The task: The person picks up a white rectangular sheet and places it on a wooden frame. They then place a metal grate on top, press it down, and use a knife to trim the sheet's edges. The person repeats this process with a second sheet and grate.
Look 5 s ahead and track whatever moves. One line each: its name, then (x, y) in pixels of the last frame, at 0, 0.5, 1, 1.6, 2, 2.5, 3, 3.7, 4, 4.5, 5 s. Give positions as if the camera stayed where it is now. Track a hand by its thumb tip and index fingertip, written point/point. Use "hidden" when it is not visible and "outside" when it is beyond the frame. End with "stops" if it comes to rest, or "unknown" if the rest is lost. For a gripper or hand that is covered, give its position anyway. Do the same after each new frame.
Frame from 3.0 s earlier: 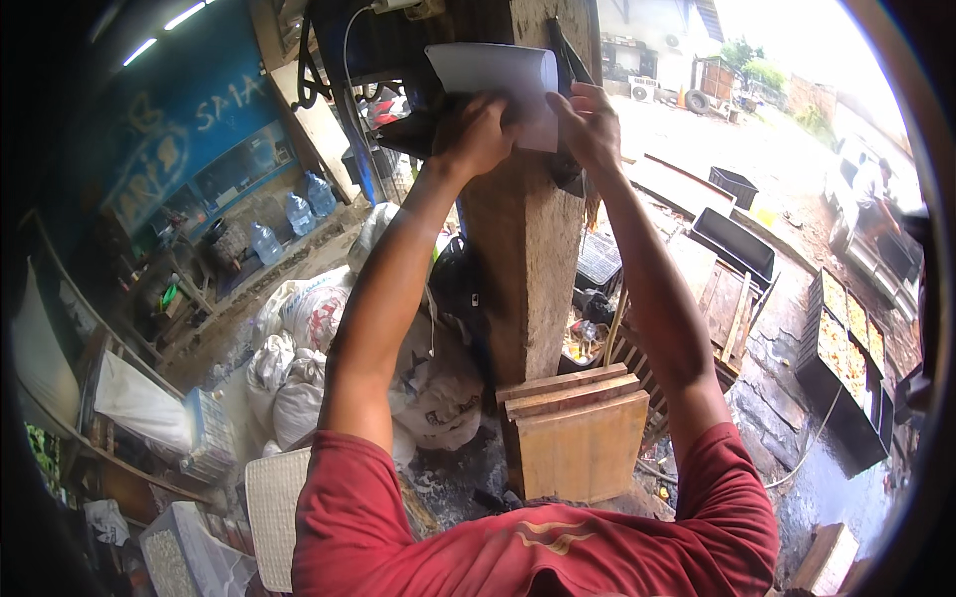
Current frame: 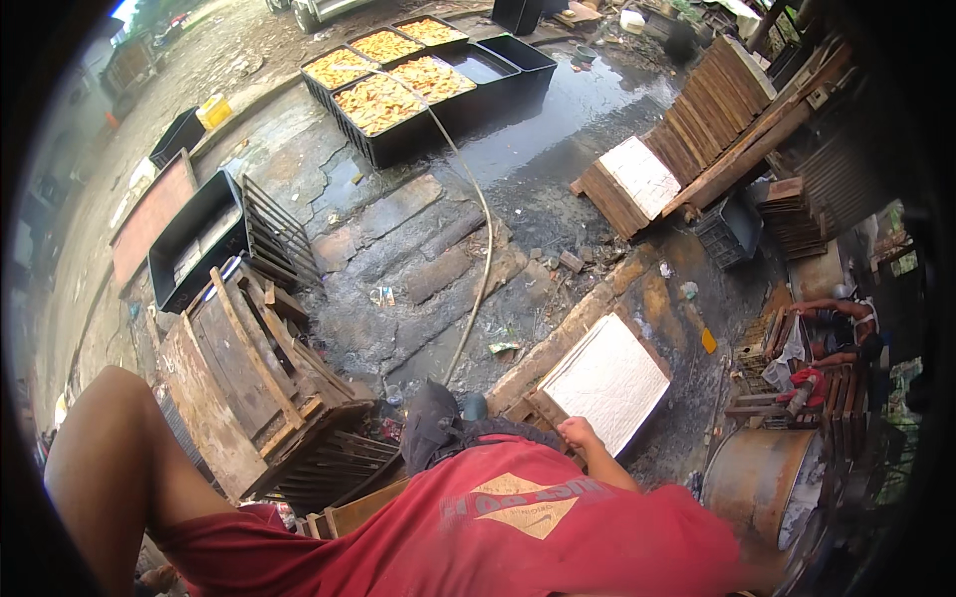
white tofu slab on wooden board: (605, 382) (605, 382) (605, 382) (605, 382) (605, 382) (605, 382) (605, 382) (609, 381) (615, 375) (638, 394) (533, 417)
right hand: (558, 423)/(560, 430) (537, 335)/(542, 340) (492, 264)/(496, 272) (525, 208)/(525, 218) (447, 280)/(435, 289) (444, 302)/(425, 301) (562, 377)/(547, 373) (553, 427)/(544, 432) (556, 431)/(540, 427) (560, 439)/(553, 417) (426, 383)/(436, 368)

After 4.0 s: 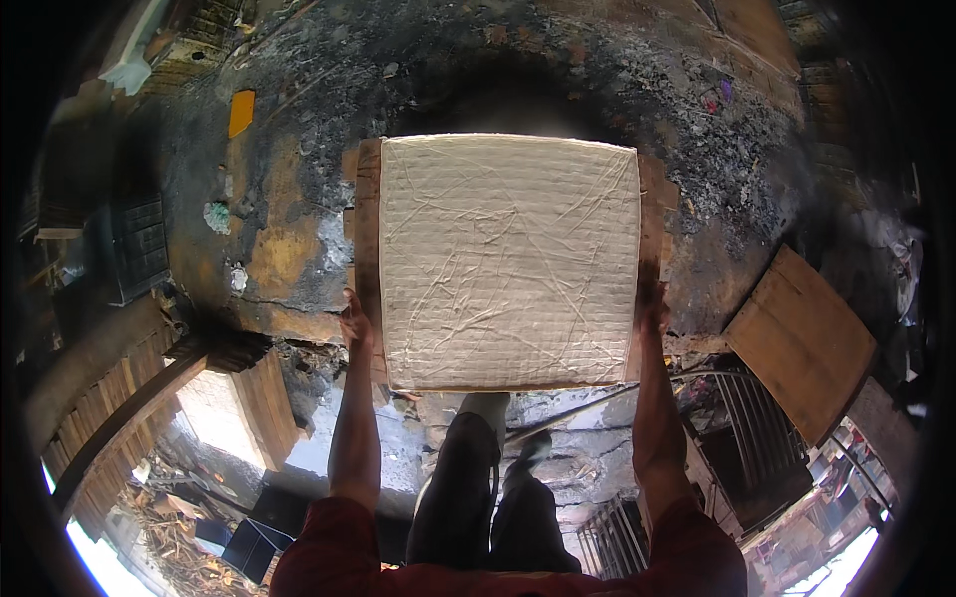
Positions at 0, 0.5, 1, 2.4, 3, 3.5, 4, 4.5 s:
white tofu slab on wooden board: (508, 263) (548, 232) (744, 474) (768, 495) stops
metal grate with thin rods: (612, 540) (612, 540) (612, 540) (612, 540) (612, 540) (612, 540) (623, 511) (685, 540)
knife: hidden hidden hidden hidden hidden (695, 539) outside outside
left hand: (350, 284)/(358, 299) (309, 276)/(290, 258) (670, 367)/(612, 322) (802, 427)/(789, 408) (769, 497)/(772, 490) (727, 552)/(731, 547) (670, 553)/(675, 548) (723, 594)/(726, 588)
right hand: (656, 283)/(654, 299) (702, 321)/(665, 335) (727, 527)/(702, 515) (727, 538)/(715, 535) (694, 538)/(695, 542) (698, 538)/(695, 537) outside outside/(638, 596)

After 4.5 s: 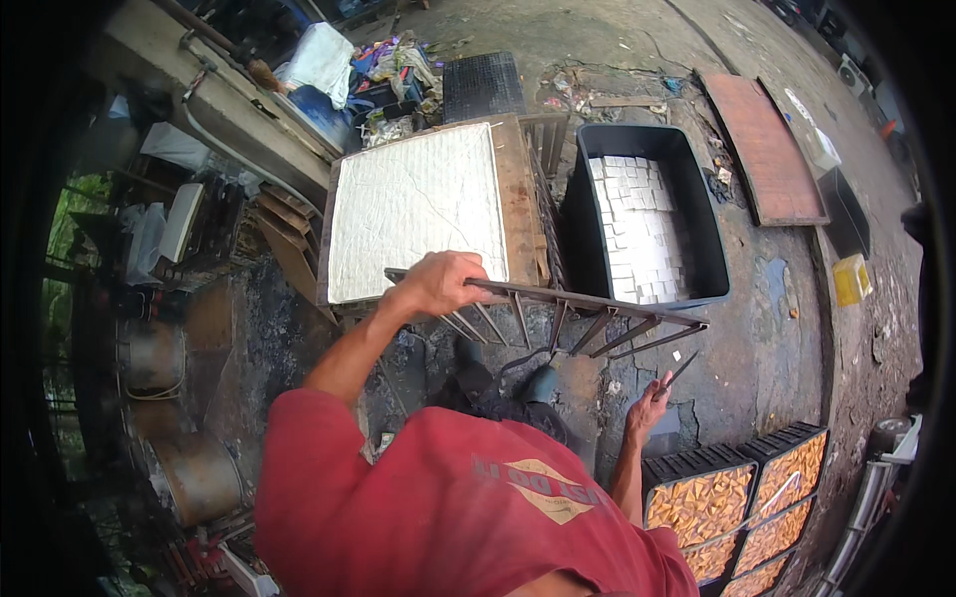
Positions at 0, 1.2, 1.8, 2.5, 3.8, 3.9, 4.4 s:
metal grate with thin rods: (545, 313) (443, 244) (450, 250) (439, 221) (406, 217) stops
knife: (675, 376) (534, 238) (526, 164) (546, 237) (372, 161) (372, 161) (364, 245)
left hand: (484, 297)/(478, 289) (349, 223)/(334, 201) (358, 178)/(347, 166) (352, 309)/(342, 286) (362, 215)/(360, 196) (360, 213)/(359, 194) (365, 205)/(363, 185)
right hand: (655, 381)/(664, 371) (521, 238)/(531, 239) (512, 165)/(526, 160) (527, 266)/(539, 252) (362, 154)/(365, 150) (363, 155)/(366, 152) (362, 236)/(363, 234)

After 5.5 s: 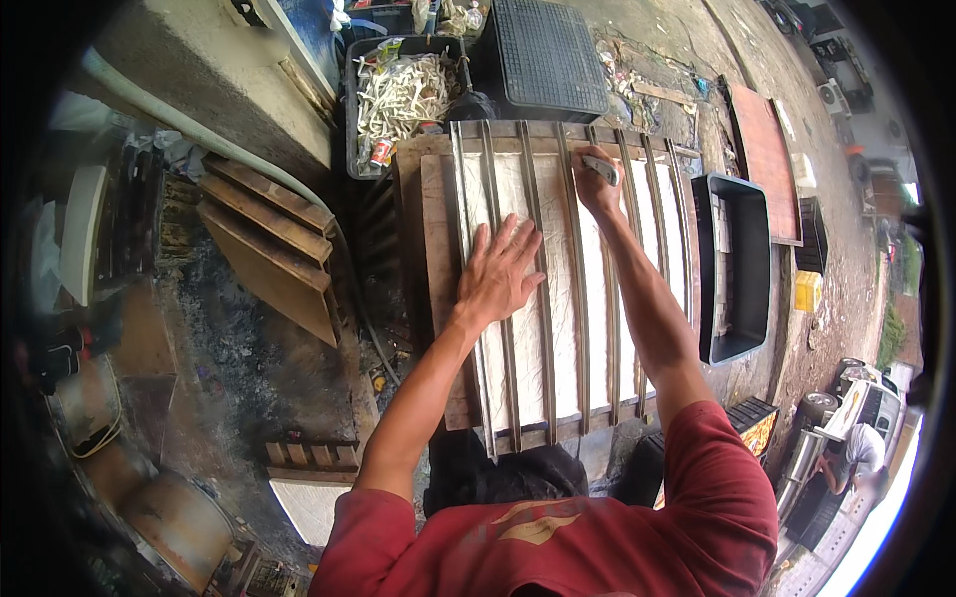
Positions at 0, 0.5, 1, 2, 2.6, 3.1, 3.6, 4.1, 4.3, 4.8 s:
metal grate with thin rods: (575, 282) (575, 282) (575, 282) (575, 282) (566, 261) (644, 263) (703, 363) (666, 348) (653, 352) (653, 352)
knife: (597, 167) (639, 210) (660, 362) (668, 180) (674, 414) (686, 434) (715, 433) (718, 445) (756, 396) (706, 322)
left hand: (538, 273)/(534, 230) (537, 268)/(531, 226) (535, 267)/(529, 226) (526, 266)/(524, 222) (505, 178)/(492, 144) (670, 113)/(627, 115) (722, 386)/(718, 376) (695, 387)/(693, 372) (575, 404)/(567, 399) (465, 376)/(441, 358)
right hand: (577, 164)/(577, 162) (621, 213)/(622, 212) (642, 348)/(643, 346) (656, 177)/(657, 175) (664, 398)/(659, 401) (694, 414)/(686, 417) (717, 432)/(711, 433) (720, 443)/(716, 436) (749, 411)/(747, 398) (696, 316)/(694, 323)

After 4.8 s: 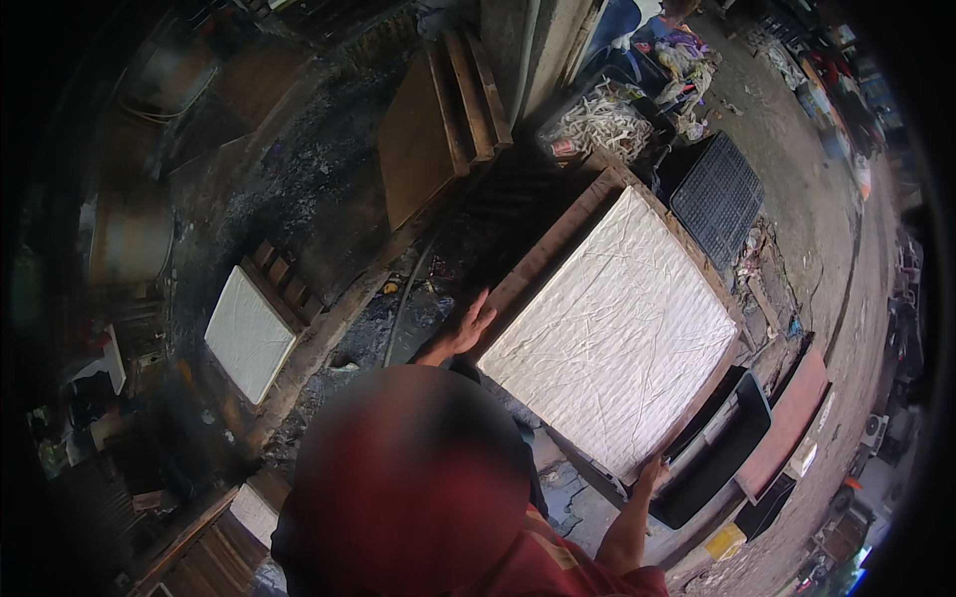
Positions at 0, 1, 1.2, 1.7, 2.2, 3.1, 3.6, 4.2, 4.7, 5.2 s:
wood-framed grate with flat slats: (485, 224) (488, 215) (508, 218) (579, 345) (612, 323) (600, 336) (601, 329) (609, 328) stops
knife: (663, 463) (548, 210) (554, 208) hidden hidden hidden hidden (598, 433) (540, 372) (645, 429)
left hand: (493, 313)/(484, 290) (459, 228)/(452, 248) (477, 272)/(477, 259) (426, 250)/(400, 230) (529, 257)/(508, 233) (469, 331)/(456, 324) (461, 327)/(445, 320) (544, 400)/(553, 397) (554, 424)/(527, 388) (555, 403)/(530, 370)
right hand: (661, 451)/(653, 457) (515, 215)/(513, 242) (502, 219)/(508, 233) (697, 434)/(701, 428) (690, 416)/(692, 420) (694, 402)/(697, 412) (695, 393)/(697, 405) (579, 446)/(584, 417) (529, 374)/(526, 368) (628, 428)/(627, 426)

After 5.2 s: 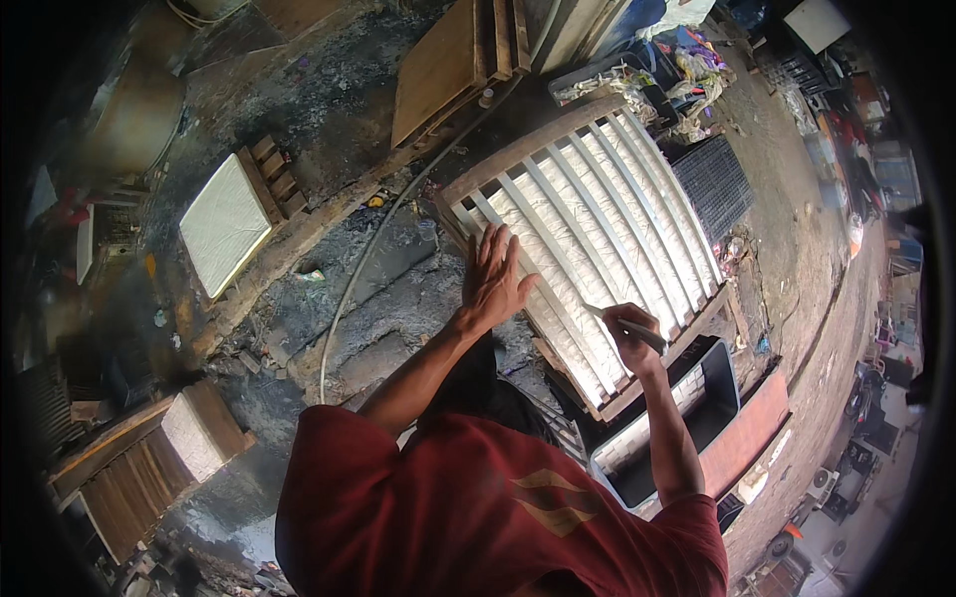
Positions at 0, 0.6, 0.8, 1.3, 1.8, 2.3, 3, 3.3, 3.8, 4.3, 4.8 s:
knife: (627, 325) (647, 366) (644, 315) (653, 319) (591, 172) (663, 229) (693, 254) (637, 151) (712, 253) (685, 199) (727, 269)
left hand: (532, 281)/(513, 237) (539, 262)/(525, 210) (549, 260)/(539, 213) (559, 262)/(565, 222) (561, 264)/(565, 220) (559, 263)/(564, 220) (559, 262)/(563, 222) (561, 264)/(564, 223) (557, 261)/(561, 221) (553, 260)/(558, 222) (546, 240)/(551, 203)
right hand: (608, 322)/(608, 319) (628, 342)/(627, 342) (628, 306)/(628, 304) (635, 306)/(636, 304) (582, 170)/(578, 164) (649, 224)/(649, 222) (675, 251)/(675, 253) (621, 148)/(619, 144) (698, 252)/(699, 253) (668, 191)/(665, 188) (721, 275)/(719, 277)

